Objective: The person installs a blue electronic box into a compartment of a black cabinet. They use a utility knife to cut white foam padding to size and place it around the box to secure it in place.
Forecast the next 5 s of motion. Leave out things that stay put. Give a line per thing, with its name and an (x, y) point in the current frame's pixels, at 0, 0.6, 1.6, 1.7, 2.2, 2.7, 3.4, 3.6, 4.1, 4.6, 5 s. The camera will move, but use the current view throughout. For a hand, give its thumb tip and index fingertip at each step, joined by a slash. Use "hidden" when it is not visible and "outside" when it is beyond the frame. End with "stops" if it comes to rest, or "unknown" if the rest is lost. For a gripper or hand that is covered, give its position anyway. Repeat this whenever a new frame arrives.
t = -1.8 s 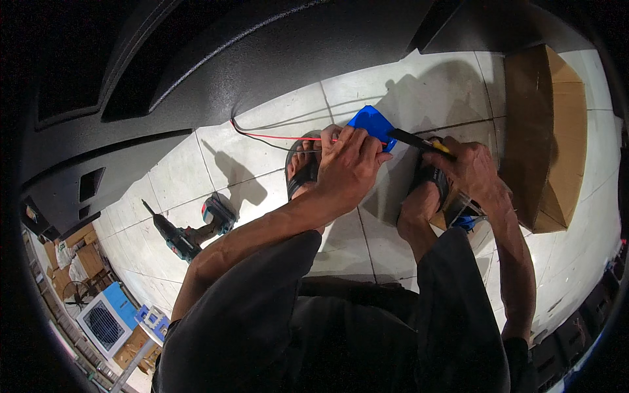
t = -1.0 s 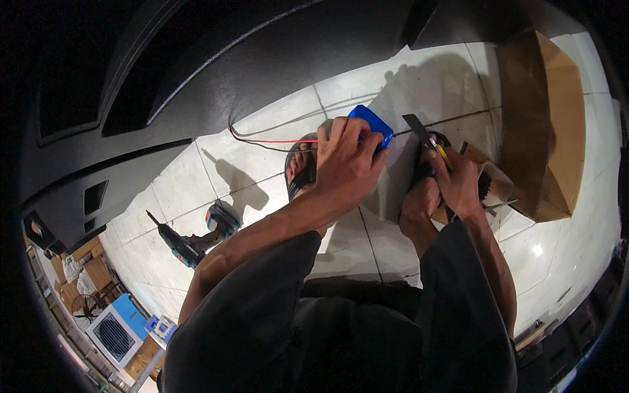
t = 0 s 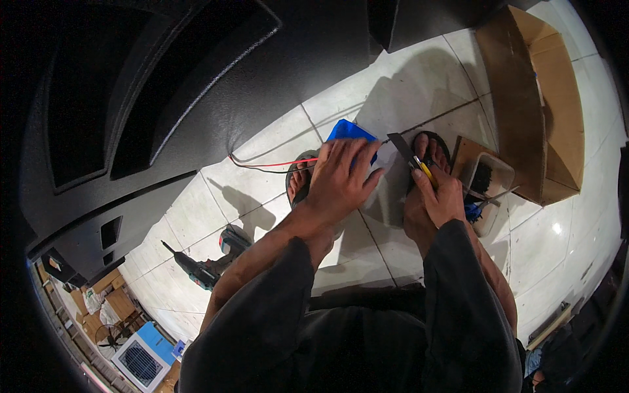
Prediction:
blue battery box with red and black wires: (351, 140) (361, 149) (366, 158) (367, 159) (369, 162) (372, 166) (372, 173) (370, 173) (356, 154) (358, 161) (358, 160)
yellow utility knife: (423, 168) (437, 171) (413, 171) (416, 170) (418, 172) (421, 173) (433, 165) (454, 154) (483, 174) (483, 179) (527, 245)
left hand: (376, 171)/(376, 148) (358, 171)/(381, 147) (379, 194)/(352, 137) (380, 195)/(354, 136) (377, 197)/(356, 141) (381, 201)/(358, 139) (381, 212)/(369, 145) (382, 208)/(366, 146) (365, 176)/(345, 132) stops
right hand: (414, 172)/(425, 180) (431, 172)/(438, 173) (419, 186)/(417, 156) (420, 184)/(418, 153) (423, 186)/(419, 154) (426, 186)/(422, 155) (430, 176)/(435, 147) (446, 164)/(453, 146) (488, 167)/(475, 170) (472, 191)/(494, 157) (525, 250)/(528, 238)

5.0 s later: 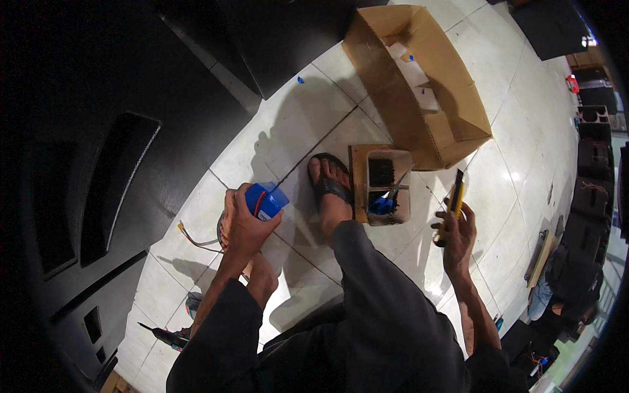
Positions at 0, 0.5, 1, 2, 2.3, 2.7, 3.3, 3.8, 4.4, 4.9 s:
blue battery box with red and black wires: (265, 200) (263, 197) (264, 196) (269, 200) (267, 207) (263, 217) (311, 332) (357, 359) outside outside
yellow utility knife: (453, 207) (441, 223) (419, 204) hidden hidden hidden hidden hidden hidden hidden
left hand: (277, 215)/(248, 185) (275, 208)/(247, 181) (281, 212)/(251, 182) (249, 189)/(240, 180) (253, 180)/(248, 176) (177, 185)/(173, 178) (185, 231)/(184, 218) (167, 273)/(162, 262) (116, 313)/(102, 292) (120, 328)/(92, 300)
right hand: (451, 212)/(453, 201) (434, 229)/(440, 214) (414, 223)/(420, 200) (292, 211)/(284, 160) (274, 218)/(269, 168) (291, 224)/(262, 175) (349, 380)/(283, 324) (390, 360)/(338, 303) (389, 379)/(337, 328) (400, 365)/(347, 320)

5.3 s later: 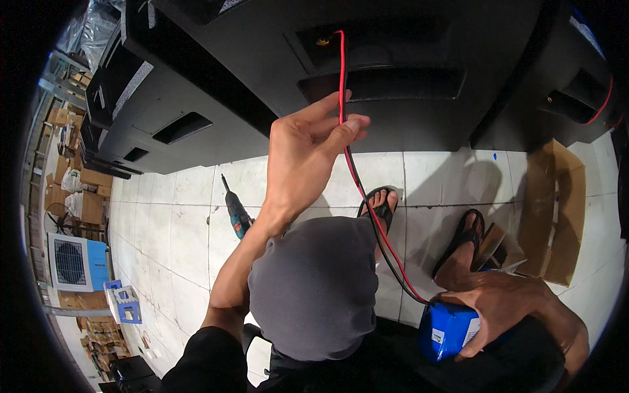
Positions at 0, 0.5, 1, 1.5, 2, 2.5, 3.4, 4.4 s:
blue battery box with red and black wires: (449, 331) (442, 316) (434, 310) (429, 308) (428, 302) (452, 263) (395, 93) (405, 45)
left hand: (357, 122)/(345, 94) (346, 107)/(336, 84) (338, 110)/(333, 86) (340, 118)/(339, 105) (315, 94)/(312, 90) (341, 79)/(323, 80) (372, 73)/(390, 85) (389, 46)/(382, 80)
right hand: (463, 359)/(442, 307) (450, 344)/(438, 288) (443, 336)/(436, 286) (448, 333)/(439, 292) (443, 333)/(430, 280) (466, 317)/(442, 236) (385, 62)/(406, 61) (437, 63)/(447, 46)

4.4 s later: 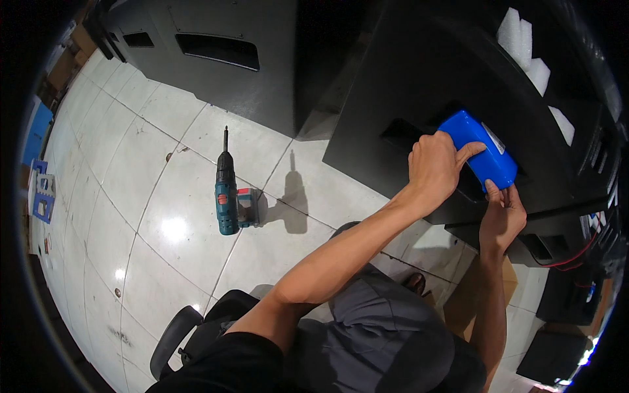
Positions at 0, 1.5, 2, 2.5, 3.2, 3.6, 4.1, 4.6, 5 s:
white foam block: hidden (566, 118) (452, 244) (441, 250) (430, 132) (420, 128) (446, 129) (452, 122) (449, 119)
left hand: (479, 150)/(450, 163) (559, 125)/(558, 95) (443, 250)/(469, 234) (448, 248)/(444, 230) (443, 136)/(415, 102) (434, 133)/(413, 91) (459, 138)/(442, 106) (456, 134)/(442, 100) (453, 146)/(453, 105)
right hand: (491, 181)/(501, 172) (471, 264)/(468, 263) (388, 363)/(390, 367) (377, 354)/(383, 356) (407, 319)/(411, 318) stops

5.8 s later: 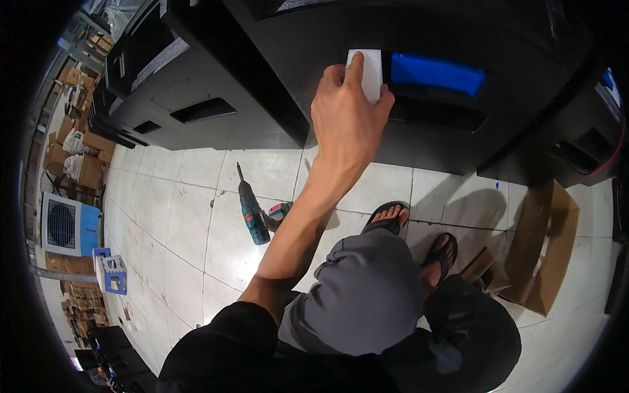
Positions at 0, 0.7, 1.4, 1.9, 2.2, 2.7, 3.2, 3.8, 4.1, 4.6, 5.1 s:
yellow utility knife: hidden hidden (494, 287) (479, 261) (478, 256) (471, 250) (461, 246) (448, 243) stops
white foam block: (365, 76) (362, 87) (447, 189) (445, 205) (443, 209) stops
left hand: (381, 92)/(355, 57) (351, 135)/(349, 63) (445, 207)/(450, 173) (443, 217)/(447, 196) (441, 222)/(445, 203) stops
right hand: (463, 287)/(465, 284) (464, 291)/(466, 287) (479, 305)/(481, 295) (471, 275)/(461, 276) (479, 264)/(460, 270) (465, 261)/(456, 265) (453, 259)/(456, 260) (440, 257)/(446, 256) (440, 256)/(447, 254) (441, 251)/(445, 256) (441, 249)/(445, 253)

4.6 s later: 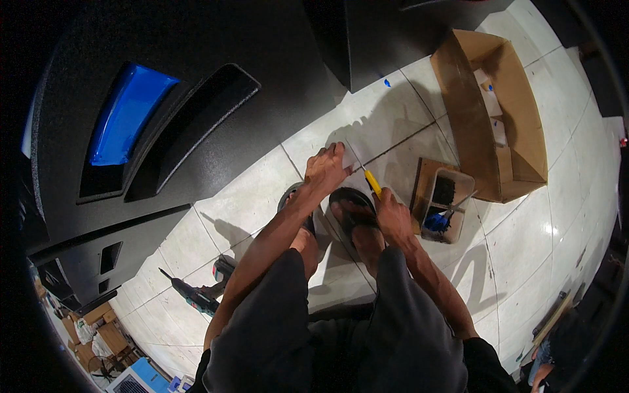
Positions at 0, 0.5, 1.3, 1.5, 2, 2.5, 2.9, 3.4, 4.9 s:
yellow utility knife: (374, 184) (371, 180) (370, 179) (370, 181) (370, 185) (371, 169) (385, 167) (423, 156) (439, 167)
white foam block: (347, 155) (345, 156) (347, 154) (346, 156) (350, 154) (351, 148) (323, 139) (370, 177) (349, 172)
left hand: (351, 170)/(339, 149) (350, 167)/(338, 150) (349, 165)/(337, 150) (350, 166)/(337, 151) (362, 165)/(347, 146) (363, 155)/(349, 135) (341, 150)/(319, 127) (375, 198)/(370, 160) (360, 187)/(351, 151)
right hand: (374, 197)/(384, 197) (374, 193)/(382, 193) (373, 194)/(381, 192) (377, 197)/(381, 194) (376, 200)/(383, 196) (378, 187)/(383, 180) (386, 184)/(395, 180) (394, 176)/(400, 177) (443, 173)/(426, 194)

